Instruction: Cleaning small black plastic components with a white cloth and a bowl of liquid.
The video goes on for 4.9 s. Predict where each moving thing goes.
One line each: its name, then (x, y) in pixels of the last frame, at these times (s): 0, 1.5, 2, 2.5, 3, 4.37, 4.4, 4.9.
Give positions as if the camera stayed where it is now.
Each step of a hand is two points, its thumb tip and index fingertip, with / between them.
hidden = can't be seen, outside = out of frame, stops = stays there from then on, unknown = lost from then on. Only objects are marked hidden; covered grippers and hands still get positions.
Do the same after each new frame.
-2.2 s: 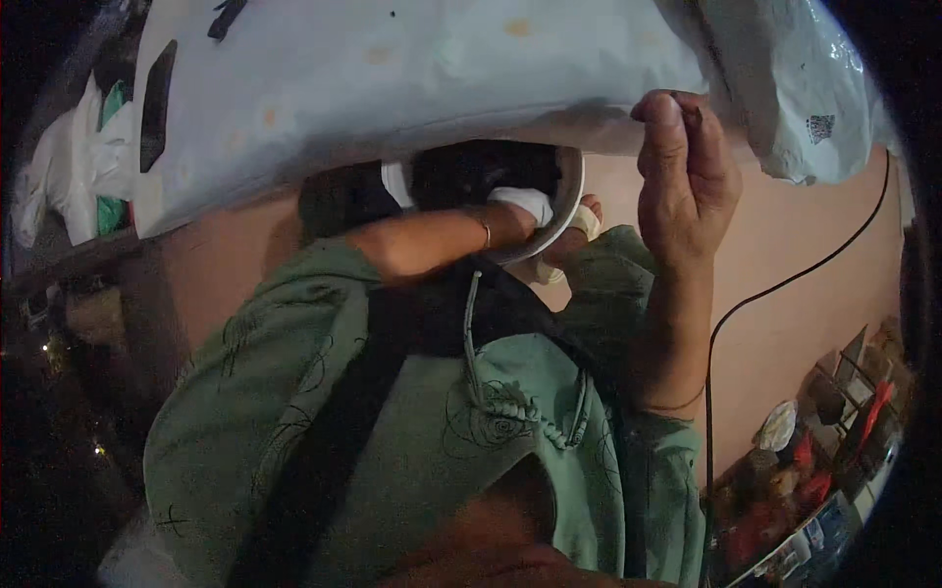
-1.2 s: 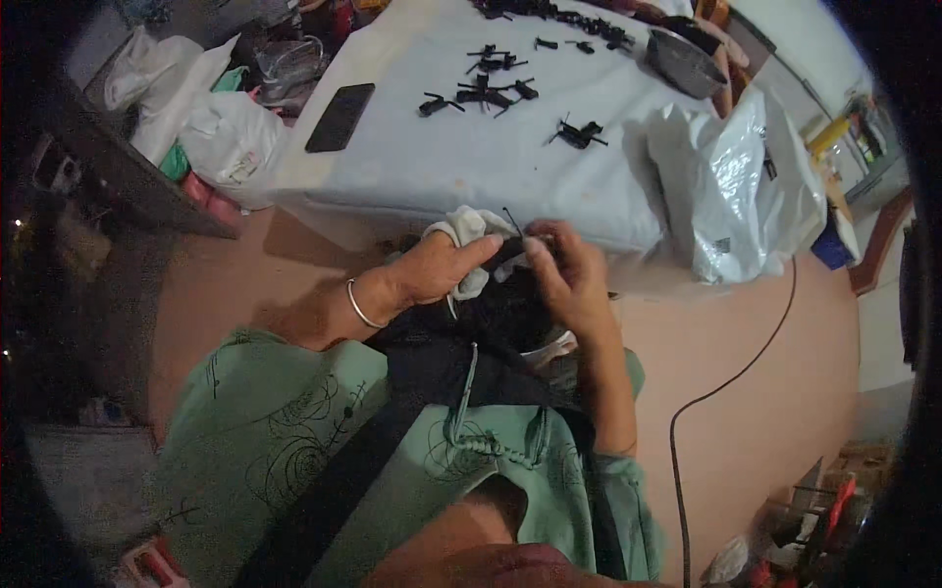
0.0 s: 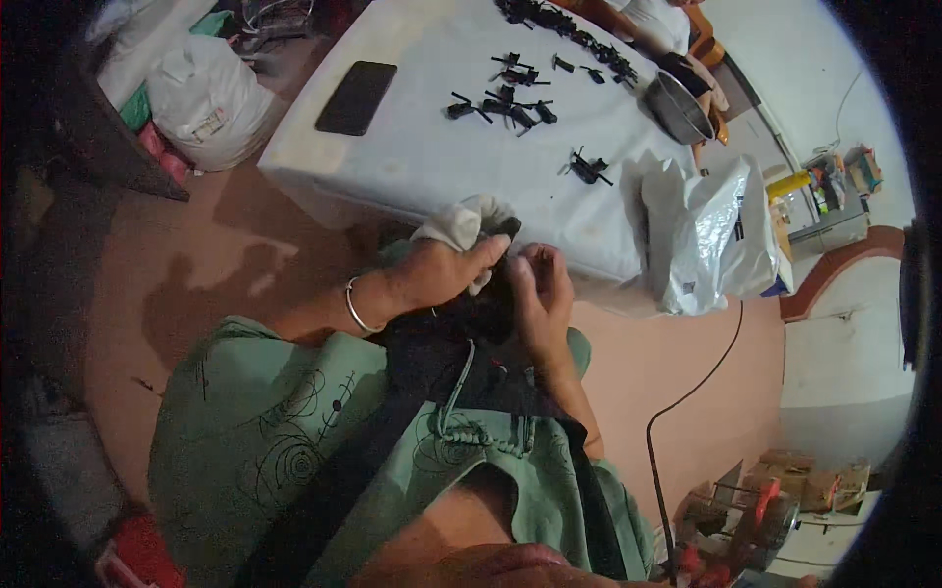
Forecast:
white cloth: (464, 223) (491, 218) (504, 231) (505, 246) (495, 216) (493, 227) (493, 228) (492, 205)
small black plastic component: (506, 232) (517, 221) (526, 240) (532, 242) hidden hidden hidden hidden
small black plastic component: (598, 168) (598, 168) (598, 168) (598, 168) (594, 174) (533, 225) (532, 226) (519, 208)
left hand: (505, 255)/(507, 229) (518, 247)/(520, 232) (524, 255)/(530, 241) (525, 270)/(533, 261) (529, 230)/(536, 218) (525, 239)/(537, 220) (526, 240)/(537, 220) (517, 218)/(528, 202)
right hand: (515, 260)/(518, 253) (527, 271)/(526, 263) (535, 256)/(528, 268) (535, 245)/(526, 265) (593, 193)/(598, 193) (531, 230)/(516, 242) (531, 231)/(515, 243) (536, 252)/(534, 246)

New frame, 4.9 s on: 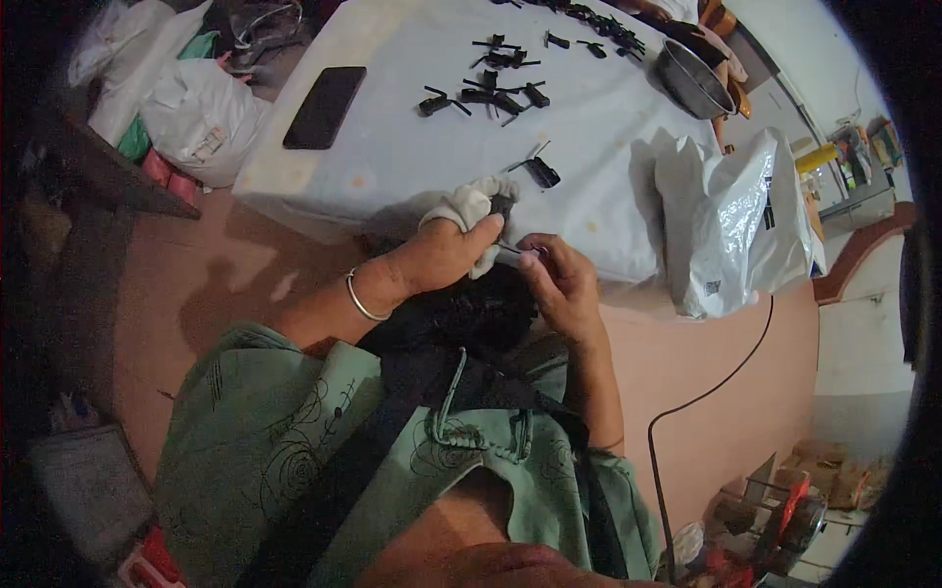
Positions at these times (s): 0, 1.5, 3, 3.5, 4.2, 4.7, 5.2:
white cloth: (469, 206) (472, 230) (477, 218) (468, 229) (461, 211) (477, 231) (480, 253)
small black plastic component: (542, 172) (542, 172) (524, 233) (519, 235) (498, 209) (512, 240) (516, 249)
left hand: (499, 220)/(512, 199) (513, 248)/(525, 228) (520, 234)/(528, 222) (513, 249)/(520, 228) (500, 233)/(504, 214) (501, 258)/(522, 234) (517, 273)/(515, 259)
right hand: (525, 256)/(525, 248) (546, 204)/(553, 214) (505, 269)/(519, 257) (523, 246)/(518, 260) (518, 264)/(517, 258) (524, 250)/(528, 257) (514, 259)/(509, 268)

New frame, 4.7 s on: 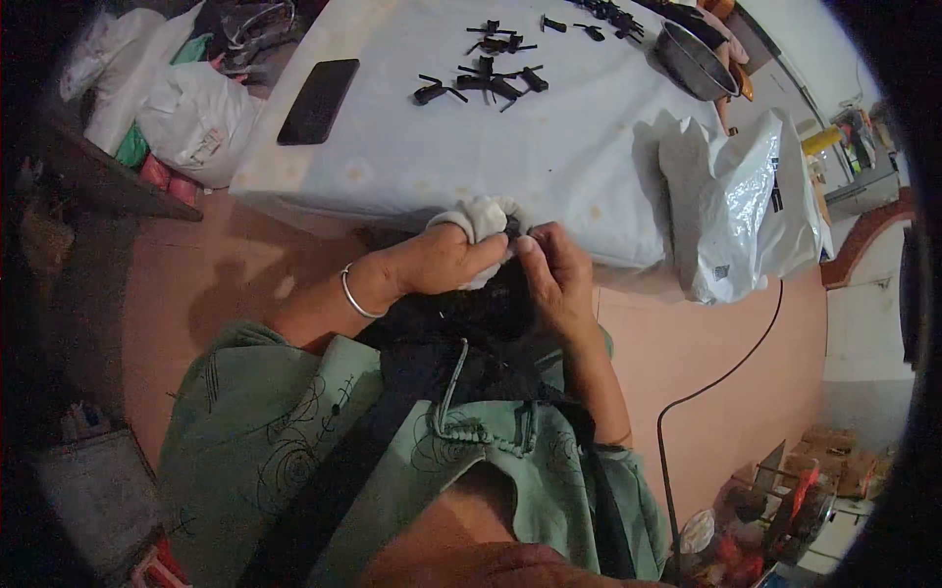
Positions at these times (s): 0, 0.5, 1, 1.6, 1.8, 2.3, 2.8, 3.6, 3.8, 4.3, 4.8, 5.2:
white cloth: (477, 219) (481, 242) (411, 91) (467, 194) (464, 197) (468, 222) (466, 223) (463, 252) (459, 235) (465, 255) (449, 242) (449, 249)
small black plastic component: (428, 93) (428, 93) (448, 91) (520, 218) (538, 214) (523, 250) (515, 229) (512, 239) (507, 235) (511, 245) (499, 248) (498, 254)
left hand: (503, 247)/(524, 221) (519, 262)/(517, 247) (445, 100)/(438, 82) (510, 209)/(502, 217) (514, 227)/(509, 214) (519, 248)/(523, 223) (512, 246)/(510, 230) (499, 256)/(507, 230) (504, 250)/(508, 228) (495, 260)/(506, 236) (486, 256)/(499, 229) (486, 263)/(502, 234)
right hand: (526, 238)/(531, 245) (516, 247)/(511, 257) (525, 248)/(535, 265) (507, 247)/(514, 245) (524, 245)/(514, 255) (528, 239)/(541, 250) (531, 245)/(528, 259) (509, 242)/(499, 255) (514, 243)/(500, 264) (507, 242)/(494, 256) (511, 257)/(498, 267) (503, 258)/(489, 277)

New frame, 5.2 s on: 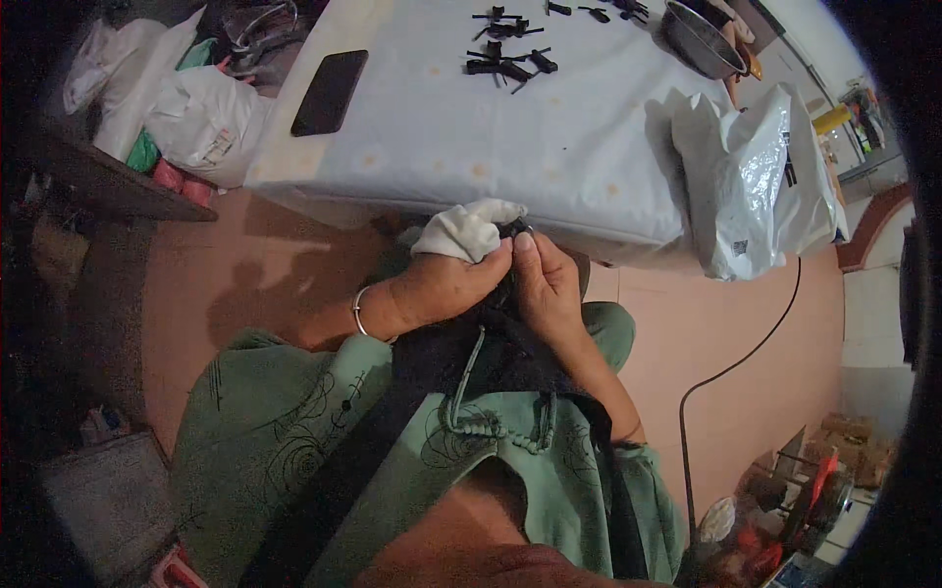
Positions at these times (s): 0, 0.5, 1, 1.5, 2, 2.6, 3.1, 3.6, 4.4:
white cloth: (465, 229) (466, 247) (465, 208) (476, 223) (485, 236) (462, 81) (457, 115) (406, 152) (463, 196)
small black plastic component: (514, 229) (516, 232) (499, 204) (511, 229) (518, 230) hidden hidden hidden hidden
small black plastic component: hidden hidden hidden hidden hidden hidden (503, 137) (512, 142) (514, 204)
small black plastic component: hidden hidden hidden hidden hidden (520, 85) (541, 113) stops
left hand: (503, 242)/(517, 213) (508, 249)/(513, 220) (500, 217)/(512, 198) (503, 242)/(528, 224) (526, 252)/(530, 229) (496, 90)/(499, 84) (499, 133)/(505, 119) (443, 151)/(449, 132) (512, 207)/(518, 189)
right hand: (519, 236)/(507, 256) (513, 236)/(497, 257) (530, 251)/(535, 248) (523, 244)/(525, 249) (519, 242)/(515, 261) (554, 235)/(554, 251) (551, 195)/(559, 209) (548, 163)/(551, 166) (503, 260)/(521, 251)

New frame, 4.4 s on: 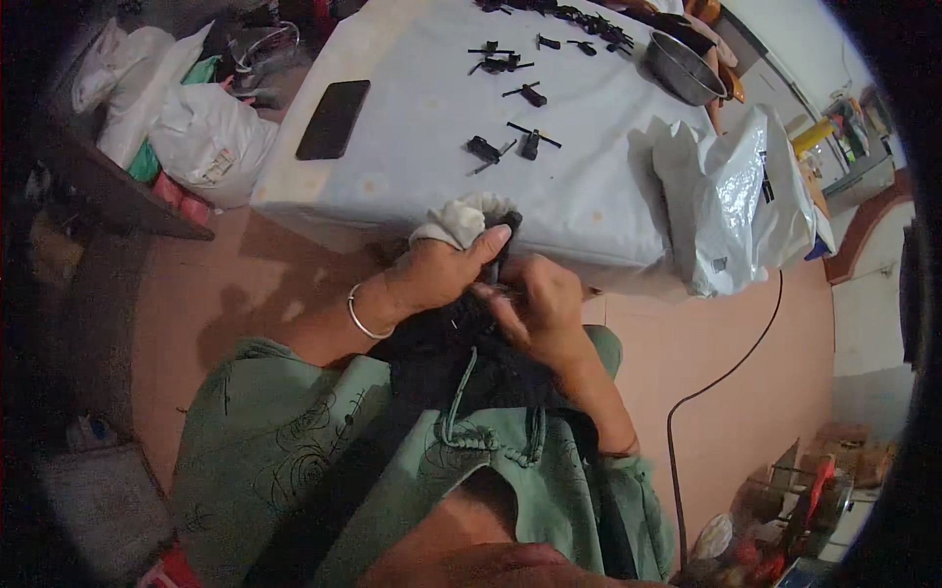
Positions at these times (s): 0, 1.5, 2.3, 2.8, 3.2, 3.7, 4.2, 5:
white cloth: (459, 220) (471, 239) (470, 217) (471, 193) (484, 225) (475, 237) (474, 252) (465, 238)
small black plastic component: (483, 148) (483, 148) (483, 148) (512, 202) (535, 242) (521, 246) (520, 246) (515, 240)
left hand: (505, 231)/(510, 215) (501, 255)/(519, 221) (506, 239)/(510, 216) (498, 200)/(509, 194) (512, 247)/(514, 235) (511, 262)/(523, 241) (511, 261)/(525, 241) (504, 260)/(512, 233)
right hand: (496, 280)/(513, 271) (515, 263)/(517, 265) (538, 260)/(536, 278) (550, 228)/(544, 229) (526, 260)/(531, 254) (536, 248)/(537, 259) (518, 252)/(505, 266) (526, 255)/(512, 279)

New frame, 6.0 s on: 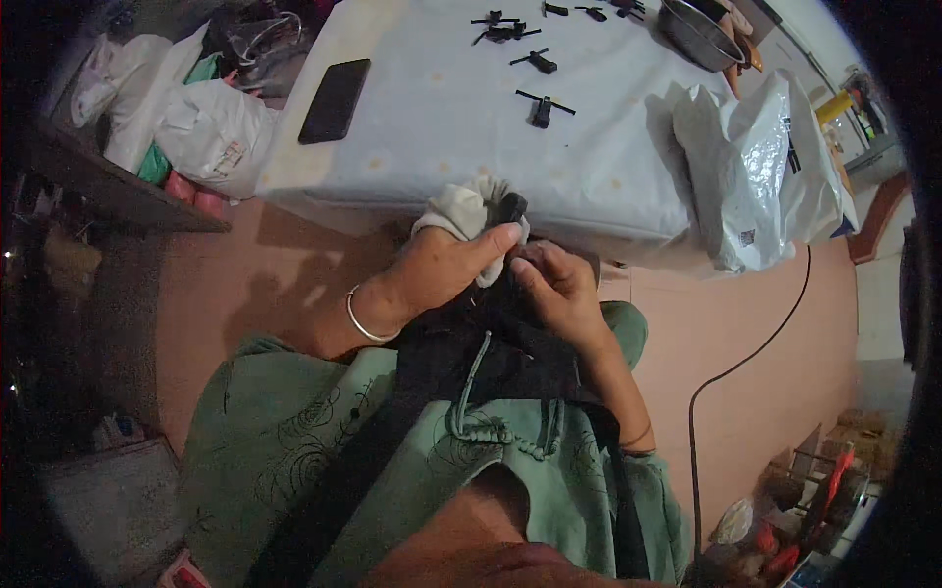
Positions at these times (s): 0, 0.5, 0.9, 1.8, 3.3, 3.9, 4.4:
white cloth: (459, 210) (480, 224) (484, 222) (479, 247) (498, 101) (510, 137) (500, 153)
small black plastic component: (509, 209) (520, 230) (518, 230) (529, 243) hidden hidden hidden
small black plastic component: (542, 112) (542, 112) (542, 112) (542, 112) (542, 112) (577, 161) (561, 160)
left hand: (510, 226)/(515, 227) (509, 242)/(527, 217) (510, 246)/(526, 234) (512, 256)/(523, 218) (529, 117)/(532, 107) (555, 165)/(551, 140) (537, 170)/(536, 142)
right hand: (522, 259)/(520, 246) (534, 254)/(534, 251) (528, 246)/(528, 259) (534, 250)/(537, 232) (569, 190)/(570, 195) (569, 172)/(573, 173) (558, 185)/(567, 187)

